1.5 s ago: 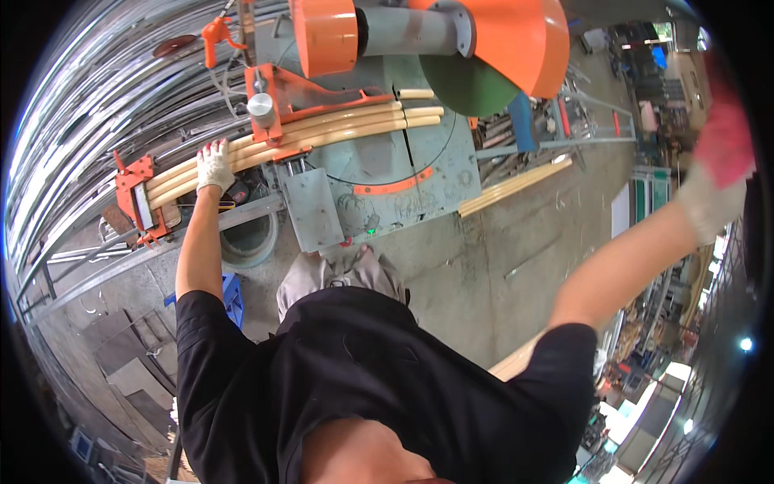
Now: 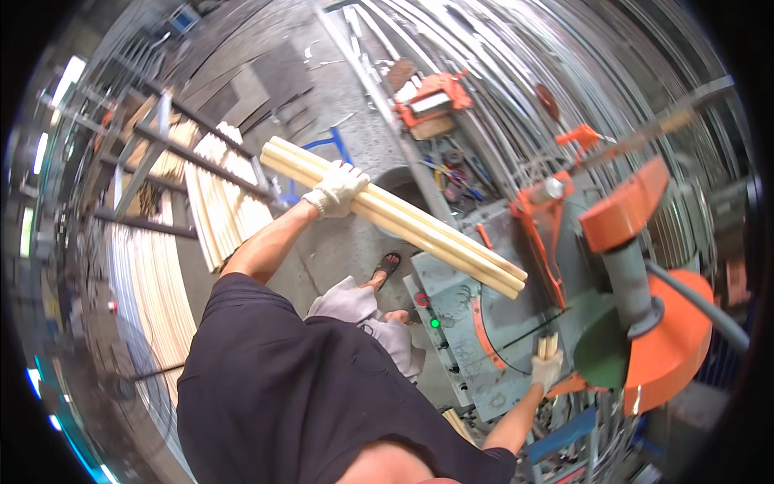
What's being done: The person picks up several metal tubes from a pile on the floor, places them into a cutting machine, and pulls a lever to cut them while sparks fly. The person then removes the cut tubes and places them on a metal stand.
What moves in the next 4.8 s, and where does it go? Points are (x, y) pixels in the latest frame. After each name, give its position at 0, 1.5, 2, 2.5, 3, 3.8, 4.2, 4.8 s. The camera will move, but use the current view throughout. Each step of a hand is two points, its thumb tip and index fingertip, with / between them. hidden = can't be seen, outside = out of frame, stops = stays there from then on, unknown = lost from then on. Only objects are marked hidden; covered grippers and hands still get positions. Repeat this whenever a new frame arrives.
bundle of three beige tubes: (393, 215) (214, 258) (210, 214) hidden hidden hidden hidden hidden
short beige tube offcuts: (548, 347) hidden (392, 370) (382, 388) (484, 425) hidden hidden hidden
left hand: (353, 198)/(362, 185) (224, 280)/(220, 284) (225, 226)/(215, 231) (285, 282)/(282, 260) (314, 303)/(313, 300) (415, 403)/(417, 394) (429, 419)/(429, 414) (417, 449)/(417, 444)
right hand: (540, 358)/(557, 351) (383, 369)/(396, 366) (387, 384)/(406, 389) (360, 390)/(375, 399) (474, 429)/(472, 431) (385, 447)/(378, 446) (416, 460)/(411, 460) (453, 421)/(444, 428)

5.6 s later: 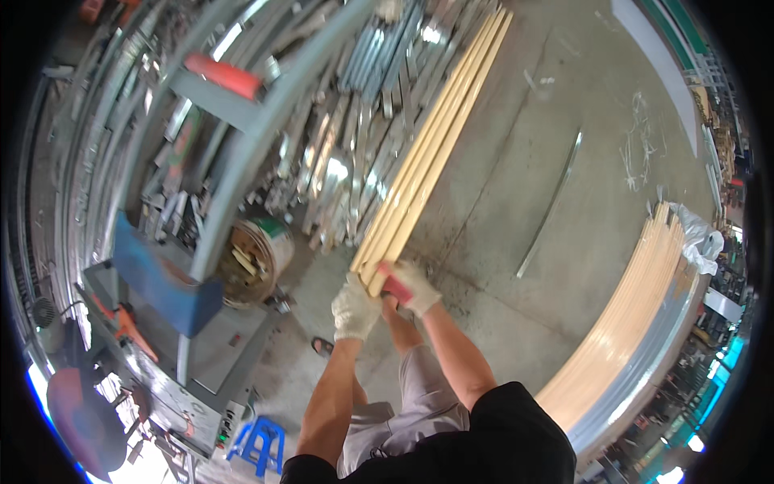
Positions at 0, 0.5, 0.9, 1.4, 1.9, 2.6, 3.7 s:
pair of long beige tubes: (433, 151) outside hidden hidden hidden (154, 466) (140, 460)
left hand: (378, 293)/(359, 281) (304, 458)/(288, 444) (291, 444)/(274, 438) unknown
right hand: (381, 259)/(374, 259) (362, 349)/(359, 328) unknown

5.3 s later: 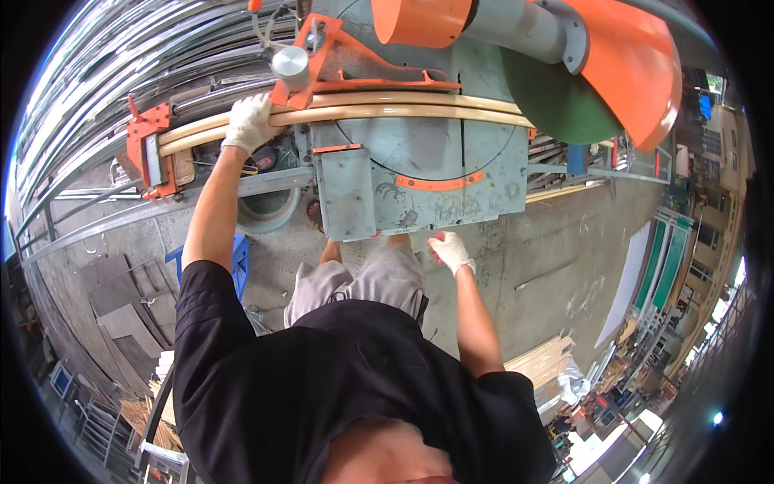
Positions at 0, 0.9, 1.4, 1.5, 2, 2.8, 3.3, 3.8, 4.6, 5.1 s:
pair of long beige tubes: (411, 105) (404, 100) (404, 94) (385, 93) (430, 98) stops
orange saw head with lever: (571, 42) (571, 42) (574, 30) (561, 23) (625, 164) (598, 249) (584, 248) (567, 233) (558, 215) (600, 150)
left hand: (281, 130)/(273, 96) (275, 112)/(269, 102) (250, 141)/(244, 101) (246, 161)/(229, 126) (301, 299)/(290, 295) (547, 408)/(577, 389) (542, 402)/(569, 386) (535, 397)/(561, 385) (512, 391)/(530, 373) (411, 304)/(411, 284)
right hand: (430, 236)/(432, 242) (444, 237)/(446, 235) unknown

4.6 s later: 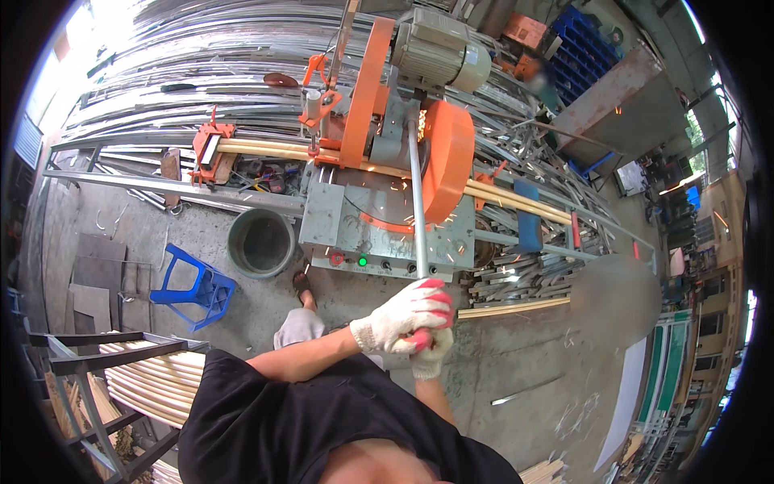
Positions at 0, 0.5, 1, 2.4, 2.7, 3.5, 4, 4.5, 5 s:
pair of long beige tubes: (397, 171) (397, 171) (397, 171) (397, 171) (490, 184) (429, 183) (402, 175) (411, 180) (444, 195)
pair of beige tubes: hidden (311, 141) (314, 157) (274, 199) (240, 260) (225, 306) (225, 408) (165, 383) hidden
orange saw head with lever: (426, 150) (440, 112) (455, 93) (444, 89) stops
left hand: (429, 345)/(448, 323) (339, 235)/(340, 206) (278, 177)/(281, 155) (213, 223)/(212, 213) (194, 329)/(188, 317) (234, 308)/(230, 308) (315, 454)/(301, 462) (182, 381)/(183, 394) (185, 333)/(175, 335)
right hand: (414, 328)/(415, 323) (605, 66)/(569, 55) (541, 53)/(554, 61) (449, 217)/(455, 209) (446, 180)/(449, 180) (404, 187)/(402, 160) (405, 184)/(410, 172) (400, 190)/(405, 183) (401, 219)/(410, 209)

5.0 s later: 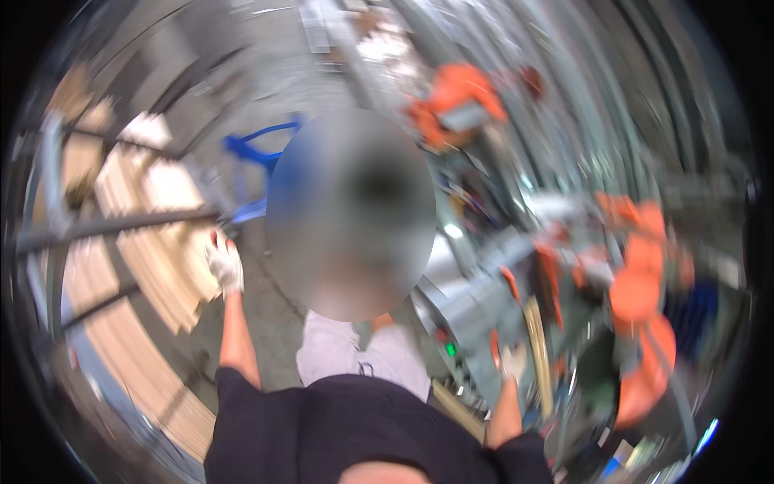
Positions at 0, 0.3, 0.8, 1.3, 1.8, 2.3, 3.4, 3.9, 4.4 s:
pair of long beige tubes: (539, 355) (539, 355) (539, 355) (535, 269) (524, 242) (525, 259) (530, 255) (532, 262) (532, 262)
orange saw head with lever: (635, 351) (635, 351) (635, 351) (635, 351) (635, 351) (635, 351) (674, 382) (640, 441) (597, 424)
left hand: (233, 243)/(219, 235) (503, 336)/(515, 330) (527, 330)/(533, 323) (500, 213)/(512, 210) (488, 168)/(499, 166) (476, 160)/(494, 155) (475, 152)/(498, 145) (285, 254)/(289, 222) (408, 334)/(427, 309)
right hand: (507, 349)/(517, 345) (461, 392)/(464, 390) (393, 420)/(390, 419) (405, 392)/(404, 392) (391, 389)/(390, 389) (445, 379)/(441, 383) unknown

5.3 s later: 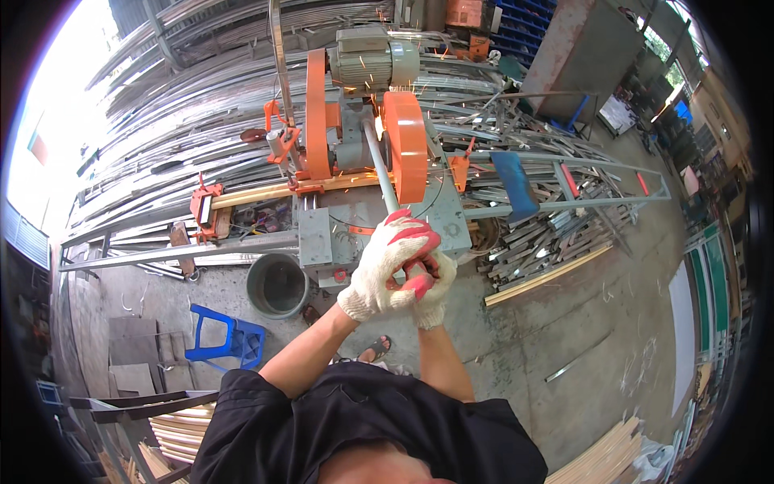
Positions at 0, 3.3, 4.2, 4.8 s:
pair of long beige tubes: (308, 188) (308, 188) (286, 199) (227, 345)
orange saw head with lever: (387, 143) (389, 92) stops
left hand: (422, 282)/(431, 240) (268, 65)/(257, 56) (252, 209)/(254, 202) (222, 400)/(212, 394)
right hand: (404, 262)/(405, 251) (449, 219)/(452, 224) (404, 307)/(418, 310) (401, 322)/(409, 325)

